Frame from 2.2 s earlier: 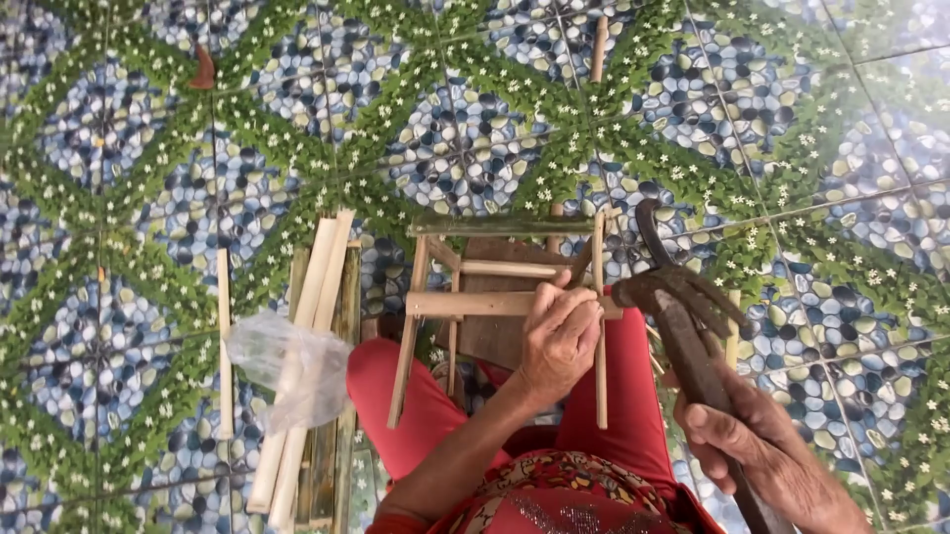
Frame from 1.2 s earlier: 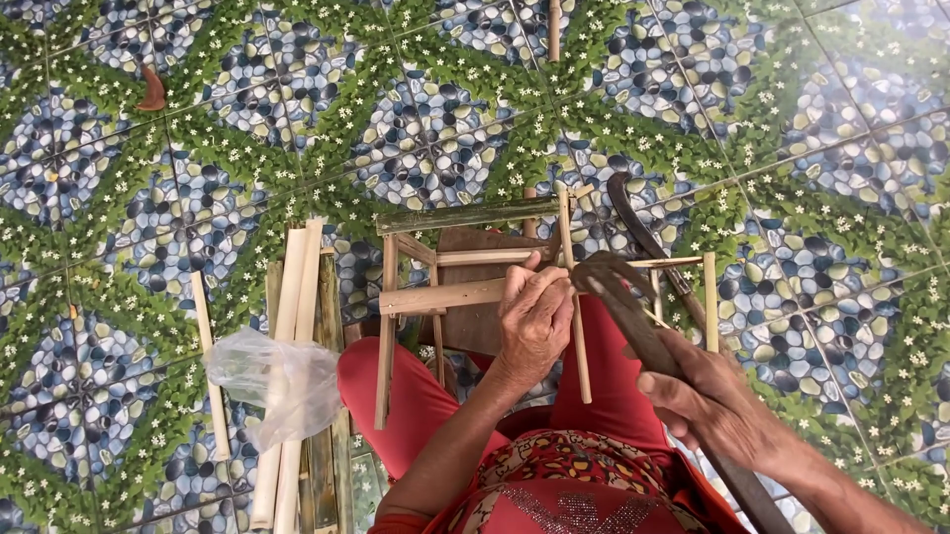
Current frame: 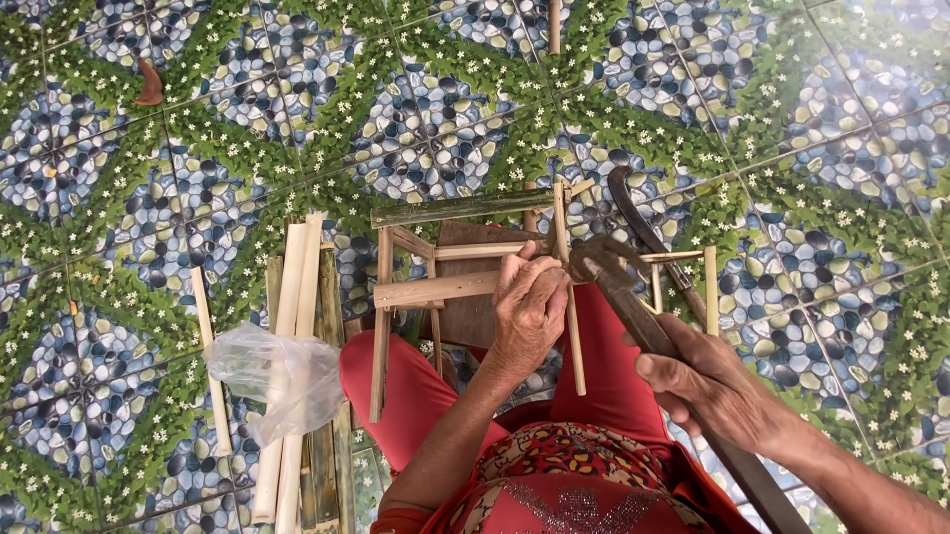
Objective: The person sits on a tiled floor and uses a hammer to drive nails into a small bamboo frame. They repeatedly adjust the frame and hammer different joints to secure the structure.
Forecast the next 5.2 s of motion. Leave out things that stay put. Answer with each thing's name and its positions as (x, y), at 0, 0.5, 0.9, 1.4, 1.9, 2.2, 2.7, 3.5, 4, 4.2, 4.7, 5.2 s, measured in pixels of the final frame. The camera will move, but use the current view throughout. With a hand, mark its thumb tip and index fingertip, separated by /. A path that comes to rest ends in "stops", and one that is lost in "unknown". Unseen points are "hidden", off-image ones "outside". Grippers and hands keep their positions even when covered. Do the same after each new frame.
claw hammer with dark handle: (659, 347) (667, 344) (669, 339) (669, 333) (656, 345) (655, 344) (660, 344) (585, 245) (585, 246) (587, 249) (591, 253) (591, 257)
left hand: (564, 265)/(562, 275) (560, 268)/(560, 275) (555, 266)/(557, 275) (557, 266)/(557, 273) (552, 268)/(554, 277) (562, 267)/(555, 279) (559, 267)/(555, 274) (560, 268)/(556, 276) (543, 306)/(543, 291) (499, 342)/(503, 332) (442, 321)/(414, 308) (433, 304)/(430, 304)
right hand: (642, 361)/(622, 350) (657, 368)/(626, 350) (657, 361)/(626, 345) (656, 346)/(626, 329) (636, 356)/(652, 376) (636, 361)/(645, 376) (638, 353)/(644, 365) (551, 267)/(566, 242) (554, 265)/(568, 246) (556, 268)/(569, 249) stops

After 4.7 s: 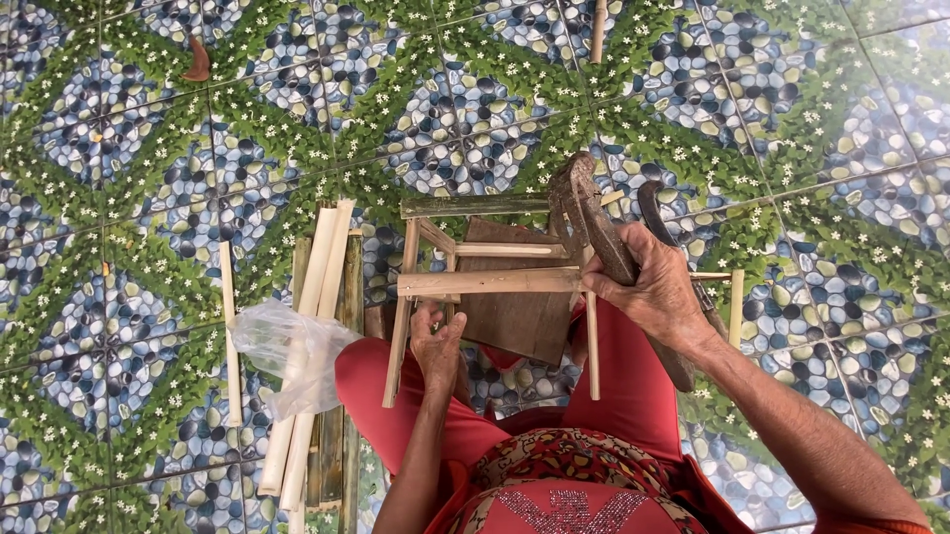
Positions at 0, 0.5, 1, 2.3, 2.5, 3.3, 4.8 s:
claw hammer with dark handle: (617, 263) (617, 267) (622, 273) (629, 274) (634, 275) (679, 346) (685, 364)
small bamboo frame: (496, 279) (494, 281) (498, 292) stops
left hand: (459, 316)/(433, 301) (452, 299)/(448, 299) (456, 311)/(455, 308) (581, 294)/(581, 284) (592, 284)/(586, 285) (582, 285)/(576, 292) (583, 280)/(578, 295)
right hand: (583, 278)/(595, 259) (582, 281)/(595, 262) (586, 292)/(604, 271) (588, 287)/(612, 264) (592, 287)/(618, 262) (656, 366)/(646, 351) (663, 386)/(644, 373)

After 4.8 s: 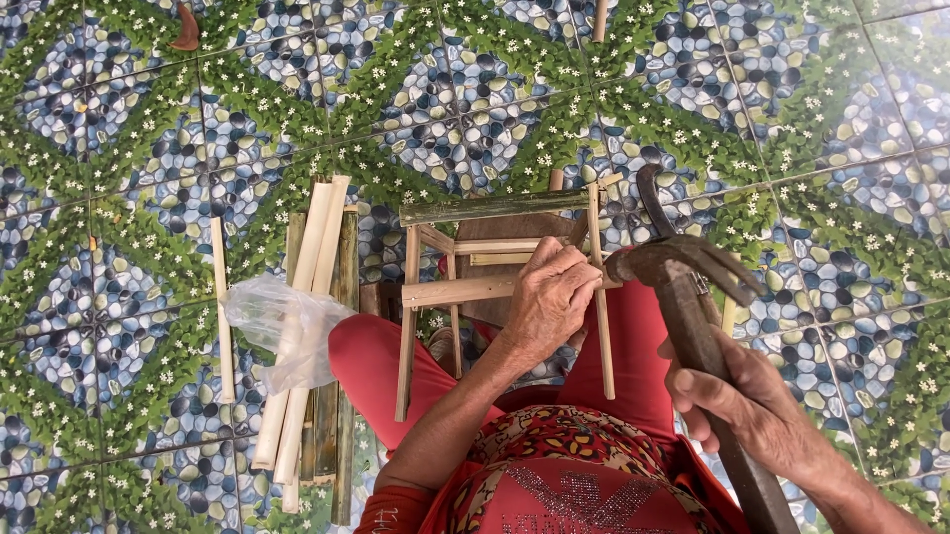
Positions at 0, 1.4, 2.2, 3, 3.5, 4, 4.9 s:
claw hammer with dark handle: (701, 353) (687, 356) (697, 350) (677, 358) (679, 350) (687, 349) (692, 359)
left hand: (596, 266)/(591, 282) (592, 264)/(587, 273) (592, 265)/(591, 269) (591, 263)/(589, 271) (600, 265)/(590, 262) (597, 263)/(588, 262) (593, 265)/(587, 270)
right hand: (678, 375)/(656, 362) (670, 382)/(659, 377) (674, 369)/(659, 353) (650, 368)/(655, 376) (657, 365)/(660, 374) (664, 367)/(667, 372) (668, 381)/(649, 336)

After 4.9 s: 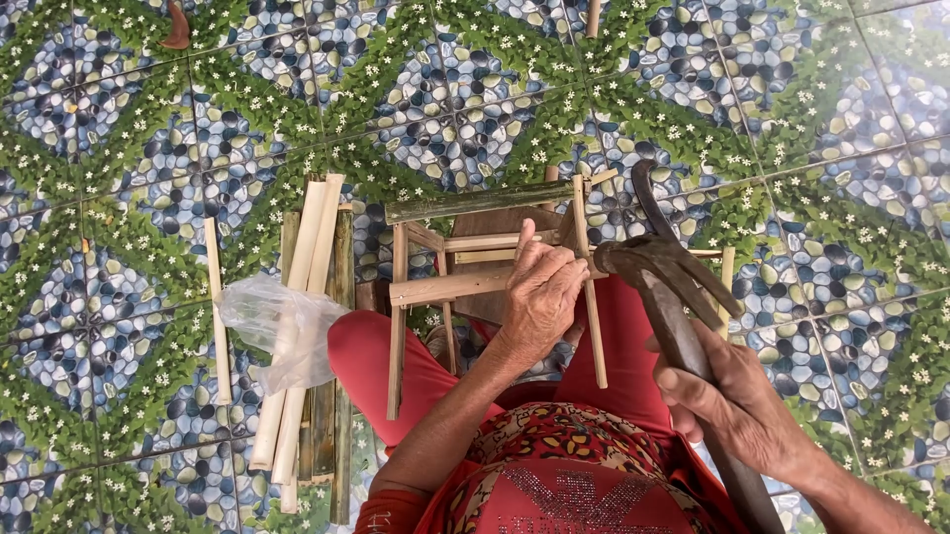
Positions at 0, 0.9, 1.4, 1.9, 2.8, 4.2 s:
claw hammer with dark handle: (687, 356) (683, 354) (693, 350) (673, 350) (666, 348) (669, 343)
right hand: (663, 378)/(645, 333) (659, 367)/(667, 374) (667, 359)/(653, 348) (650, 362)/(657, 373) (644, 362)/(631, 345) (648, 363)/(659, 382)

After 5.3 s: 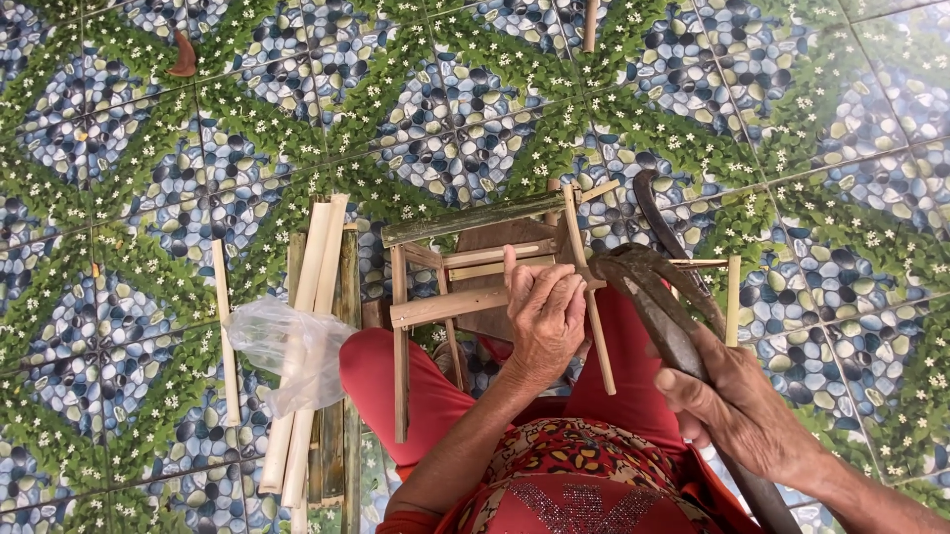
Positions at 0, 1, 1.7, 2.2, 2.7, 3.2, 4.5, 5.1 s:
claw hammer with dark handle: (681, 356) (674, 354) (665, 362) (685, 351) (666, 316) (636, 324) (618, 293) (597, 291)
right hand: (660, 377)/(669, 385) (654, 371)/(639, 359) (651, 376)/(631, 357) (667, 368)/(657, 351) (625, 339)/(643, 312) (589, 337)/(616, 314) (597, 299)/(611, 287) (565, 302)/(578, 284)

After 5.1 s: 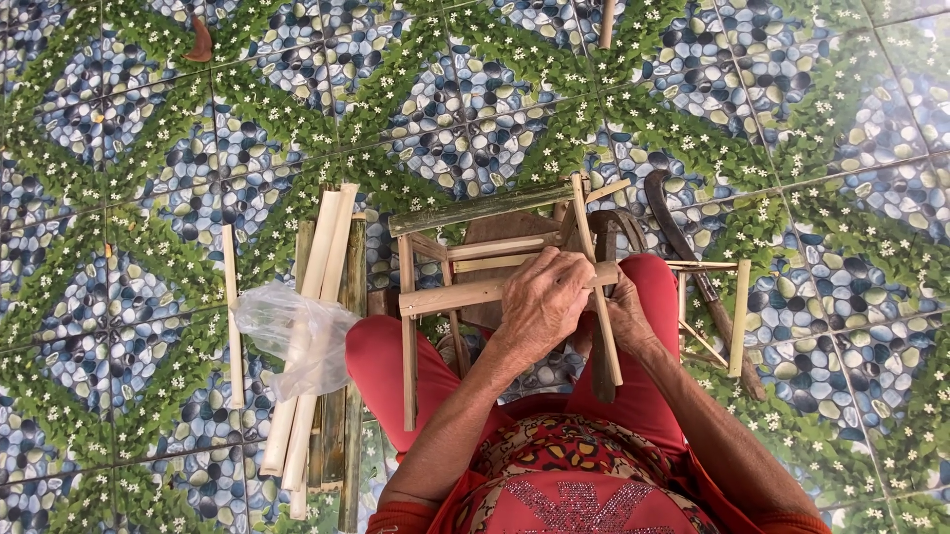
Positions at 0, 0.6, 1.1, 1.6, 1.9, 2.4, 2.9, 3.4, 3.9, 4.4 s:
claw hammer with dark handle: (607, 289) (605, 292) (600, 292) (600, 293) (620, 294) (694, 361) (685, 356) (686, 351) (699, 351) (710, 345)
right hand: (574, 299)/(588, 281) (569, 300)/(593, 281) (568, 292)/(588, 279) (564, 297)/(586, 283) (592, 302)/(610, 285) (674, 385)/(676, 367) (666, 373)/(673, 359) (657, 364)/(688, 371) (672, 367)/(680, 361) (681, 365)/(686, 352)

